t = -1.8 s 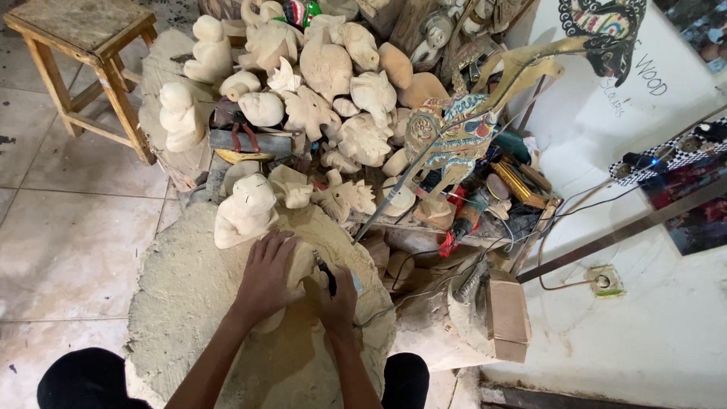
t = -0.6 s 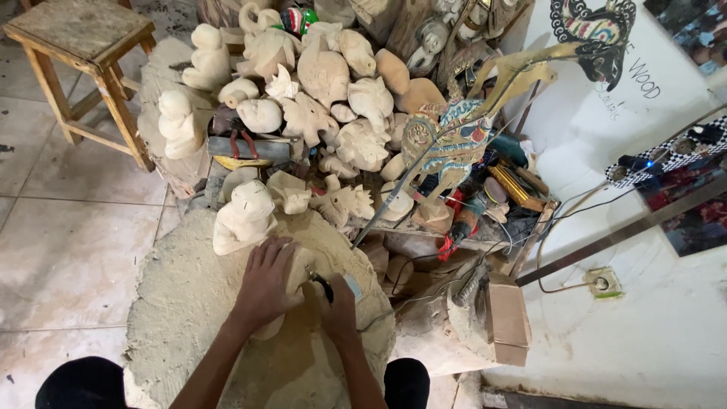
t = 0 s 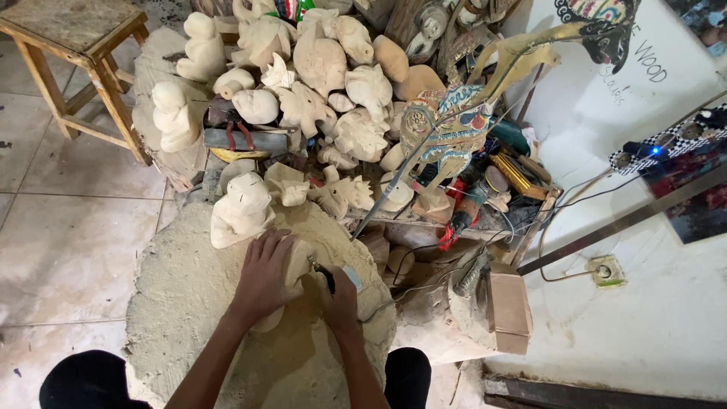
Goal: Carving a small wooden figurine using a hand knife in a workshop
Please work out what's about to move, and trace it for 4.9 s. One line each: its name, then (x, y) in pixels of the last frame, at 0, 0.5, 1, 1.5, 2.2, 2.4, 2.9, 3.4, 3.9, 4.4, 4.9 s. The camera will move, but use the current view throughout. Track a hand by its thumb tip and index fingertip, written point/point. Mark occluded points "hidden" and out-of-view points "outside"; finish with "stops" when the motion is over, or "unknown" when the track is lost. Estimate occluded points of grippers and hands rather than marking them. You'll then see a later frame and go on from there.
right hand: (320, 276)/(318, 270) (321, 277)/(318, 269) (315, 277)/(318, 270) (318, 277)/(318, 270) (321, 278)/(321, 279) (320, 280)/(321, 283) (318, 280)/(322, 285) (317, 271)/(322, 269) (318, 277)/(323, 279) (323, 274)/(327, 274) (323, 271)/(327, 272)

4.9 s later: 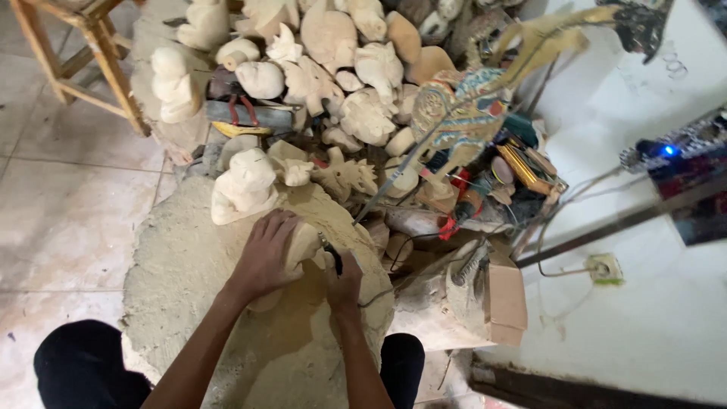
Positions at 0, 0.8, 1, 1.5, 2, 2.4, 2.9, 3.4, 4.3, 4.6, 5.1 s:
left hand: (302, 272)/(300, 219) (303, 271)/(302, 220) (300, 272)/(301, 220) (304, 273)/(305, 219) (301, 268)/(308, 215) (299, 271)/(306, 218) (299, 270)/(305, 215) (309, 264)/(308, 223) stops

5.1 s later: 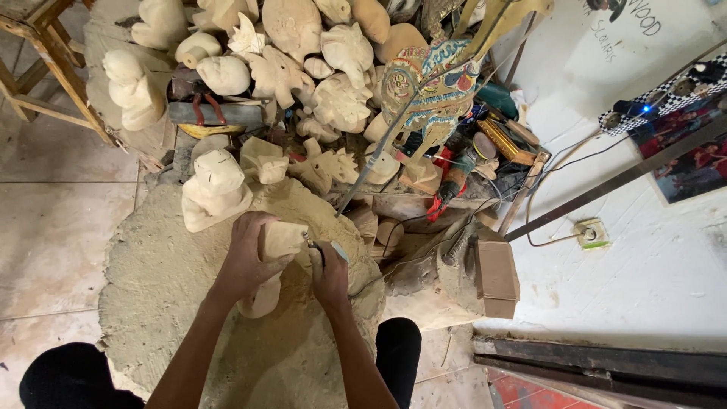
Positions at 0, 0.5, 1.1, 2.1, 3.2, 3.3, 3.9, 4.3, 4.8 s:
left hand: (292, 261)/(276, 222) (281, 266)/(274, 222) (288, 248)/(283, 211) (290, 250)/(294, 211) (292, 247)/(293, 211) (293, 245)/(293, 211) (295, 253)/(300, 218) (292, 258)/(298, 222) (286, 260)/(291, 222)

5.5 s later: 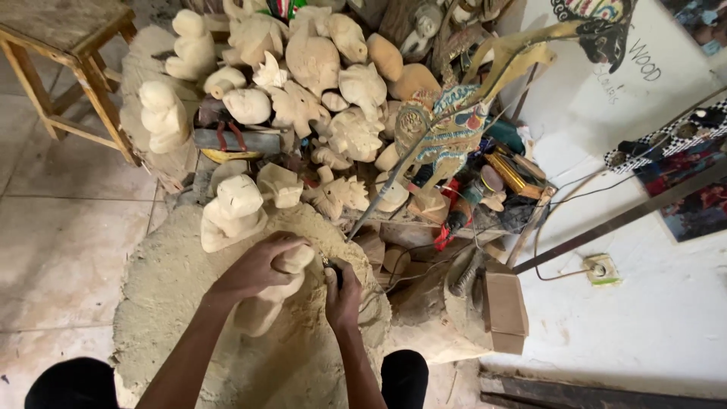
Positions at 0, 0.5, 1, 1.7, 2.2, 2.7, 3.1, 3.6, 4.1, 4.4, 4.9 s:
pale partly carved wooden figurine: (276, 287) (278, 281) (282, 283) (282, 284) (281, 284) (282, 284) (282, 285) (282, 286) (283, 285) (278, 285) (284, 275)
black corded rotary carving tool: (337, 275) (327, 274) (330, 269) (320, 276) (325, 270) (324, 270) (325, 269) (327, 273) (327, 268) (333, 268) (333, 276)
left hand: (297, 280)/(310, 239) (303, 261)/(301, 235) (307, 260)/(307, 236) (301, 262)/(301, 235) (304, 260)/(301, 235) (302, 259)/(300, 233) (304, 259)/(300, 234) (304, 262)/(300, 235) (305, 263)/(301, 235) (304, 280)/(297, 238) (307, 279)/(290, 225)
right hand: (331, 267)/(329, 263) (320, 267)/(321, 262) (320, 263)/(323, 256) (312, 270)/(312, 261) (316, 265)/(318, 260) (316, 264)/(318, 259) (317, 263)/(319, 255) (317, 267)/(318, 263) (316, 261)/(316, 258) (321, 261)/(320, 257) (322, 274)/(325, 269)

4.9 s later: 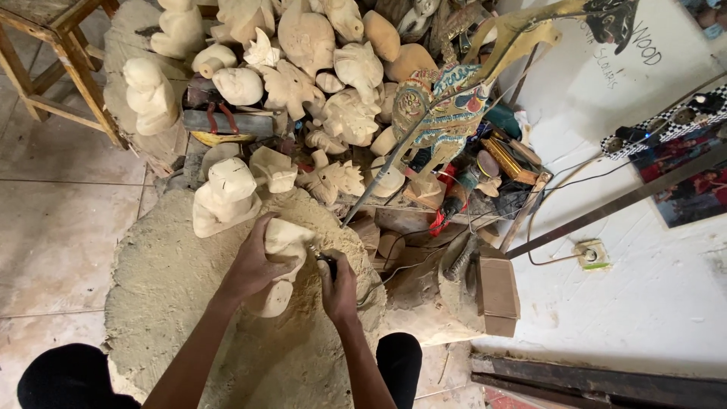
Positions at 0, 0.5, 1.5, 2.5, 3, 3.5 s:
black corded rotary carving tool: (331, 266) (325, 266) (317, 272) stops
left hand: (305, 269)/(286, 214) (301, 259)/(275, 201) (300, 272)/(276, 211) (298, 267)/(268, 206) stops
right hand: (319, 264)/(323, 258) (315, 260)/(317, 253) (305, 265)/(307, 261) stops

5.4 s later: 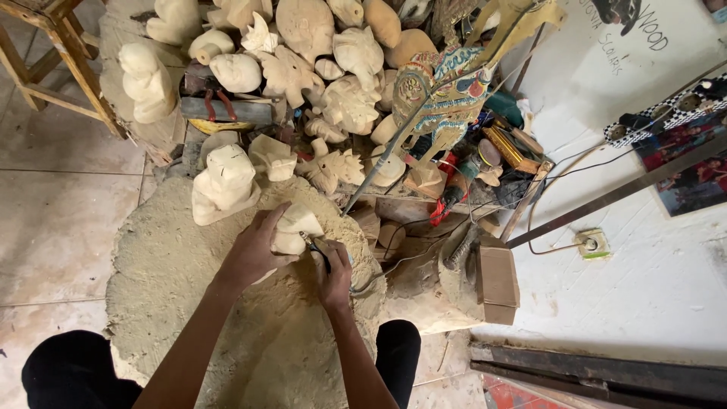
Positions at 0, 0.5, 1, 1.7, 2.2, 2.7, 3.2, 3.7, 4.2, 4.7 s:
right hand: (314, 250)/(315, 243) (314, 250)/(314, 243) (314, 251)/(314, 243) (316, 247)/(315, 239) (315, 250)/(315, 243) (310, 251)/(313, 251) (308, 256)/(308, 249) (313, 248)/(314, 241) (301, 258)/(305, 254) (301, 258)/(304, 255)

